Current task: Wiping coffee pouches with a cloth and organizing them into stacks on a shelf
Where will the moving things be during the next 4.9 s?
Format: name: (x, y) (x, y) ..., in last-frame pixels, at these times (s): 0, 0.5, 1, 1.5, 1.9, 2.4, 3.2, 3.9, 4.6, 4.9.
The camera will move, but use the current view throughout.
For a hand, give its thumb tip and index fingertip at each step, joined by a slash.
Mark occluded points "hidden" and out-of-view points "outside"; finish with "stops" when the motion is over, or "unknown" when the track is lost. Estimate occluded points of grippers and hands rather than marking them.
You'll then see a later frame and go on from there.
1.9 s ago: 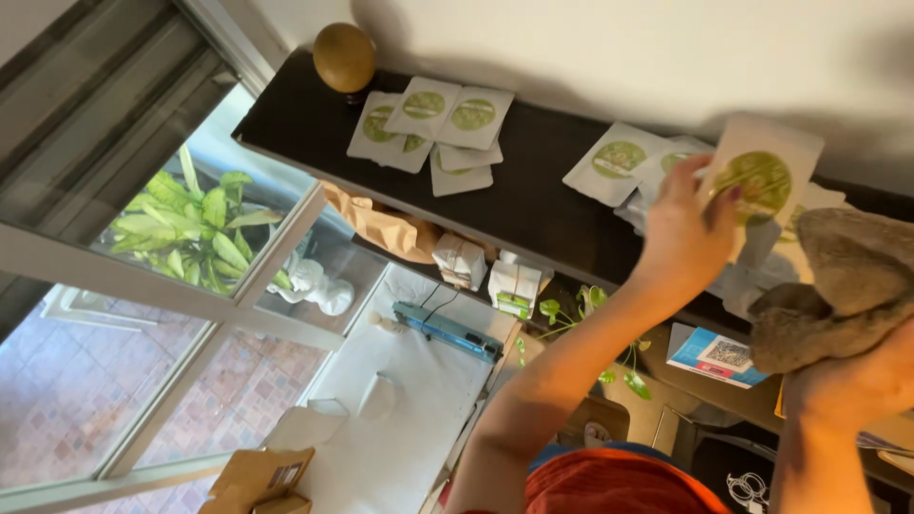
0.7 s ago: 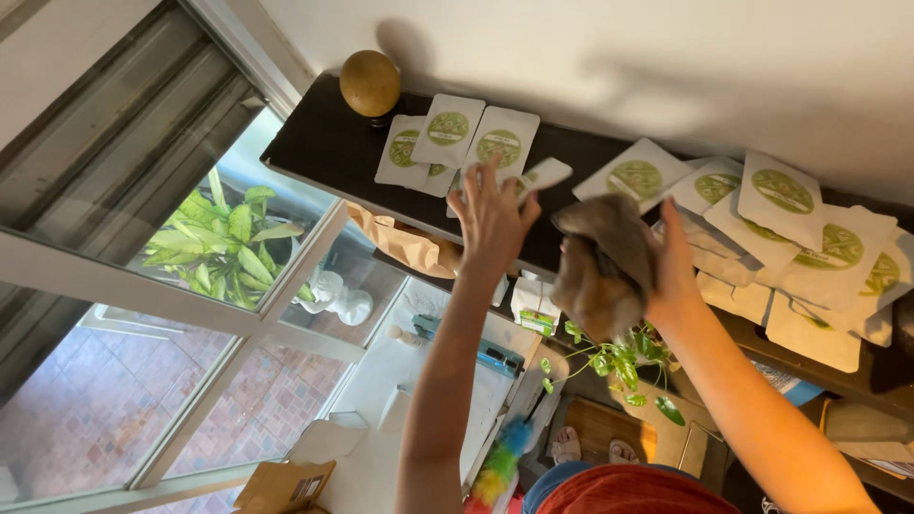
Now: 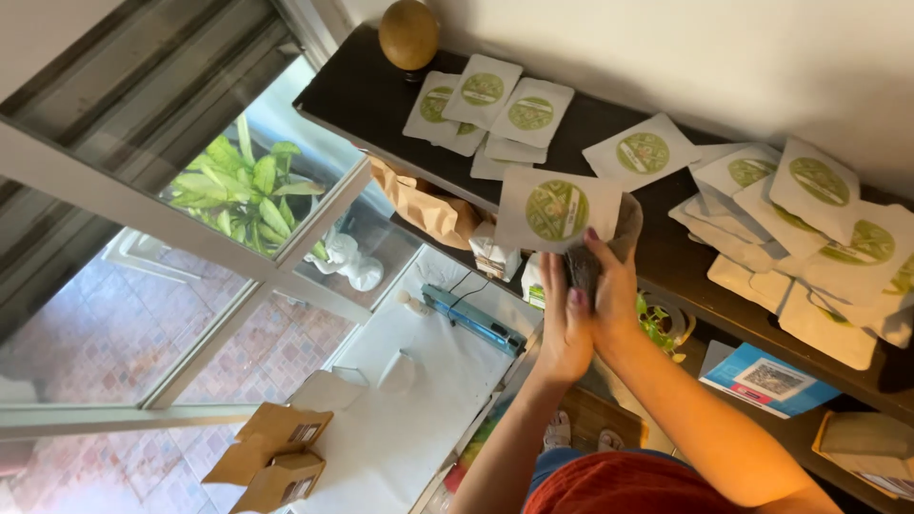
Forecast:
brown cleaning cloth: (600, 254) (542, 346) (532, 373) (561, 422) (587, 324) (555, 313) (595, 359) (819, 316) (717, 270) (631, 183)
white pouch with green label: (557, 210) (449, 339) (504, 402) (565, 472) (484, 443) (498, 393) (575, 393) (669, 157) stops
white pouch with green label: (516, 148) (516, 148) (516, 148) (516, 148) (516, 148) (516, 148) (516, 148) (516, 148) (550, 114) (537, 227)
left hand: (581, 282)/(543, 232) (465, 346)/(455, 336) (526, 431)/(508, 419) (538, 453)/(528, 451) (482, 451)/(477, 425) (490, 396)/(451, 358) (557, 378)/(558, 382) (679, 124)/(651, 97) (555, 127)/(531, 108) (543, 244)/(534, 198)
right hand: (586, 212)/(623, 188) (520, 321)/(528, 284) (541, 397)/(502, 330) (541, 421)/(522, 390) (579, 320)/(574, 308) (535, 325)/(520, 309) (581, 319)/(566, 298) (818, 292)/(829, 259) (794, 198)/(770, 189) (662, 171)/(658, 134)

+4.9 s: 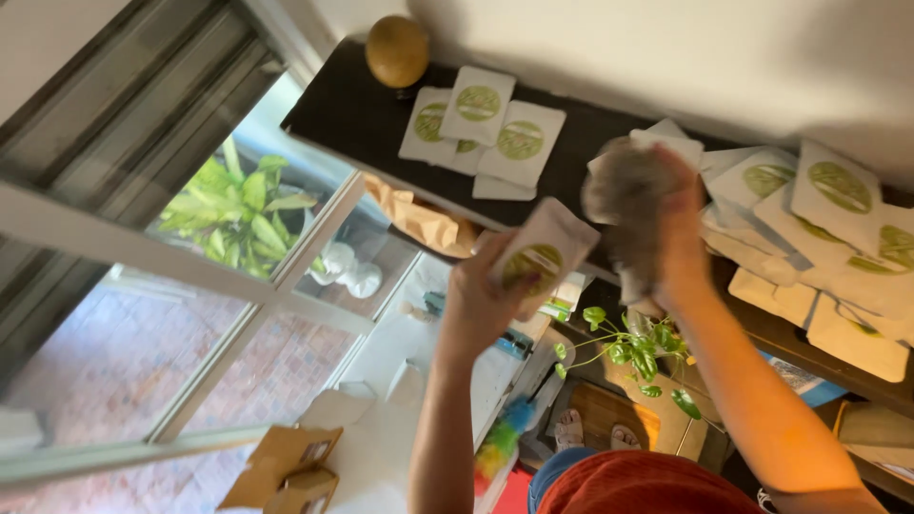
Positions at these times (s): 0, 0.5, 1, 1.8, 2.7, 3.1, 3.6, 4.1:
brown cleaning cloth: (631, 214) (534, 271) (485, 365) (575, 378) (900, 415) outside (791, 380) outside
white pouch with green label: (537, 264) (446, 405) (454, 397) (434, 427) (777, 265) (863, 259) (770, 405) (909, 238)
left hand: (545, 283)/(532, 236) (455, 406)/(419, 390) (463, 411)/(436, 402) (458, 424)/(399, 404) (785, 248)/(779, 212) (873, 264)/outside (788, 369)/(858, 288) outside
right hand: (663, 205)/(655, 161) (504, 251)/(514, 250) (468, 376)/(462, 346) (527, 370)/(542, 372) outside outside (753, 376)/(768, 366) outside

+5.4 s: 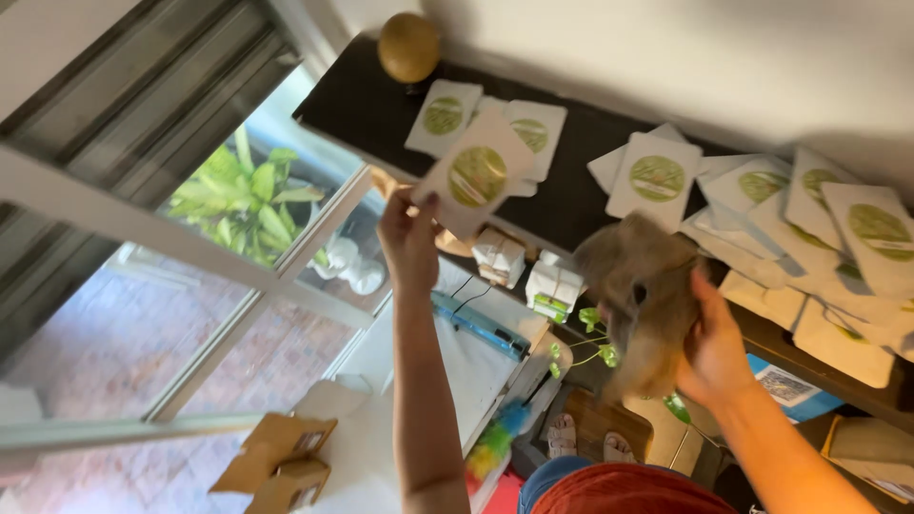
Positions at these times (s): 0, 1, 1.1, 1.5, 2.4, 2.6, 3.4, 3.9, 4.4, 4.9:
brown cleaning cloth: (640, 300) (559, 361) (562, 362) (551, 359) (524, 387) (519, 360) (538, 354) (578, 396) (702, 340) (823, 350)
white pouch with green label: (477, 176) (520, 322) (524, 315) (518, 374) (534, 444) (530, 423) (550, 453) (519, 420) (613, 346) (786, 133)
left hand: (434, 198)/(428, 194) (569, 416)/(563, 437) (568, 421)/(561, 427) (526, 372)/(517, 362) (563, 423)/(524, 422) (550, 421)/(526, 424) (562, 447)/(538, 403) (525, 423)/(487, 401) (573, 323)/(585, 353) (747, 110)/(749, 121)
right hand: (693, 267)/(635, 263) (567, 305)/(558, 301) (577, 298)/(569, 300) (543, 325)/(545, 337) (509, 411)/(494, 379) (497, 377)/(497, 351) (540, 342)/(516, 334) (573, 429)/(569, 409) (713, 337)/(694, 315) (855, 349)/(832, 322)

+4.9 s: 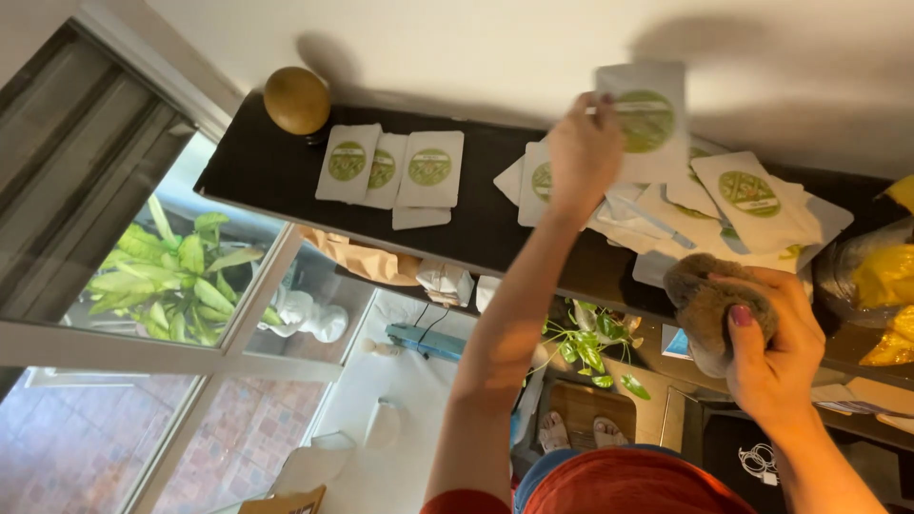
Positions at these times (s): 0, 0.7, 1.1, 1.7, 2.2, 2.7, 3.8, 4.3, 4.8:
brown cleaning cloth: (717, 311) (566, 231) (525, 149) (522, 311) (540, 314) (476, 275) (488, 355) (491, 368) (477, 373)
white pouch with green label: (540, 183) (523, 167) (420, 114) (565, 176) (566, 190) stops
white pouch with green label: (641, 121) (702, 162) stops
white pouch with green label: (510, 180) (532, 140) (428, 154) (544, 169) (530, 188) stops
white pouch with green label: (430, 167) (430, 167) (430, 167) (430, 167) (431, 174) (449, 305) (451, 353) (461, 383) (432, 445)
left hand: (606, 106)/(613, 114) (528, 158)/(495, 135) (433, 131)/(385, 116) (573, 158)/(532, 143) (422, 186)/(390, 196) (445, 301)/(418, 257) (507, 443)/(475, 440) (511, 458)/(505, 444) (452, 447)/(442, 439)
right hand: (739, 306)/(720, 283) (551, 264)/(563, 231) (496, 169)/(509, 145) (528, 325)/(525, 312) (548, 307)/(534, 292) (506, 271)/(480, 243) (469, 297)/(454, 317) (474, 337)/(477, 328) (470, 351)/(468, 350)

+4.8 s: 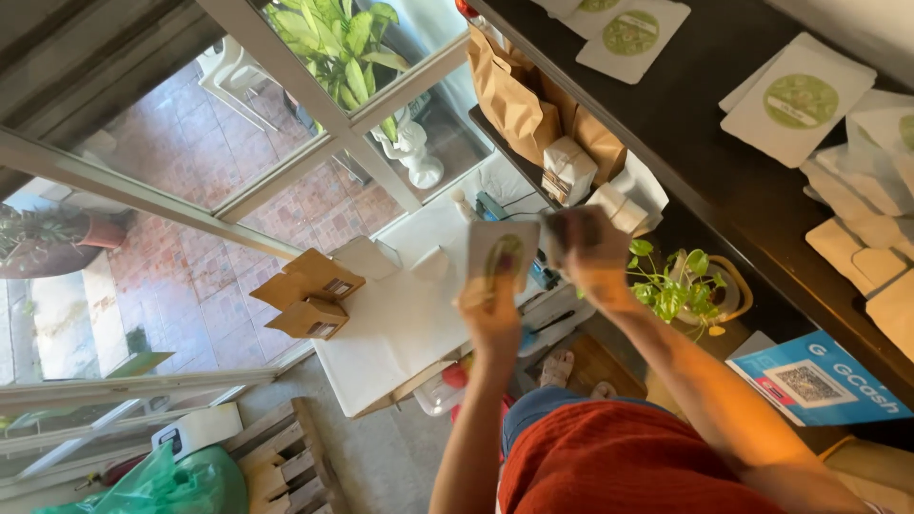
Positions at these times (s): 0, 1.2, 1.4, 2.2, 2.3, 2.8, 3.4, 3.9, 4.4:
brown cleaning cloth: (568, 240) (612, 199) (621, 202) (784, 256) (810, 244) (762, 219) (739, 182) (766, 98) (645, 98)
white pouch with green label: (503, 260) (526, 305) (509, 269) (780, 108) (831, 88) stops
white pouch with green label: outside outside outside outside outside outside outside (583, 94) (556, 205)
left hand: (513, 278)/(508, 267) (544, 305)/(533, 318) (517, 270)/(518, 272) (798, 108)/(758, 59) (850, 90)/(822, 42) outside outside (579, 112)/(595, 61) (558, 213)/(545, 186)
right hand: (576, 218)/(574, 216) (606, 158)/(603, 165) (645, 144)/(619, 149) (817, 275)/(893, 223) (830, 260)/outside (775, 250)/(774, 233) (825, 169)/(808, 134) (719, 93)/(728, 86) (648, 53)/(643, 87)

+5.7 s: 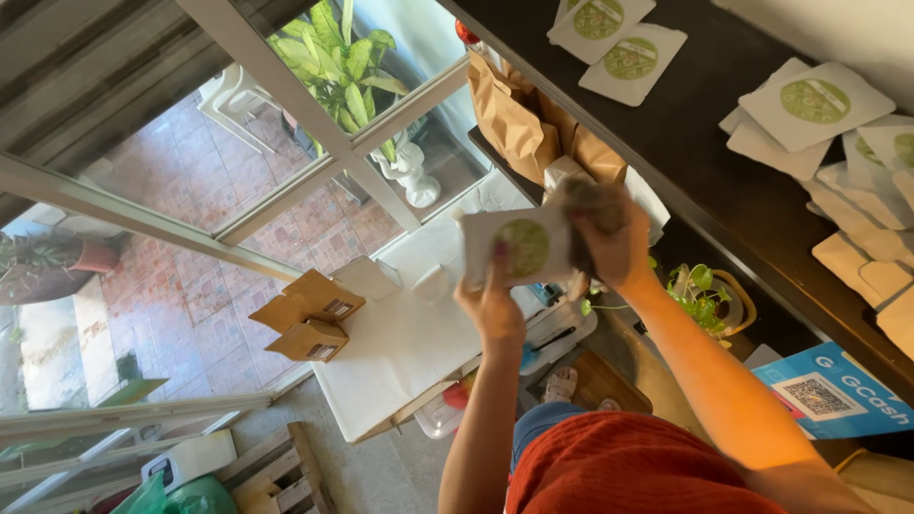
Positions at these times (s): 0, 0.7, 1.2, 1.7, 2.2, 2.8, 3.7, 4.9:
brown cleaning cloth: (591, 221) (663, 228) (733, 277) (823, 312) (831, 289) (762, 237) (558, 241) (570, 244)
white pouch with green label: (518, 247) (516, 256) (595, 229) (799, 64) (798, 88) stops
white pouch with green label: (597, 17) (597, 17) (597, 17) (597, 17) (597, 17) (561, 60) (516, 240) (537, 354)
left hand: (496, 241)/(490, 236) (502, 248)/(493, 243) (604, 224)/(580, 209) (831, 102)/(833, 106) (628, 5)/outside (554, 82)/(539, 55) (521, 281)/(511, 263) (536, 348)/(515, 365)
right hand: (568, 210)/(582, 194) (666, 203)/(665, 184) (734, 273)/(748, 255) (830, 300)/(872, 292) (899, 293)/(908, 264) (815, 237)/(787, 215) (542, 208)/(539, 215) (556, 203)/(565, 202)

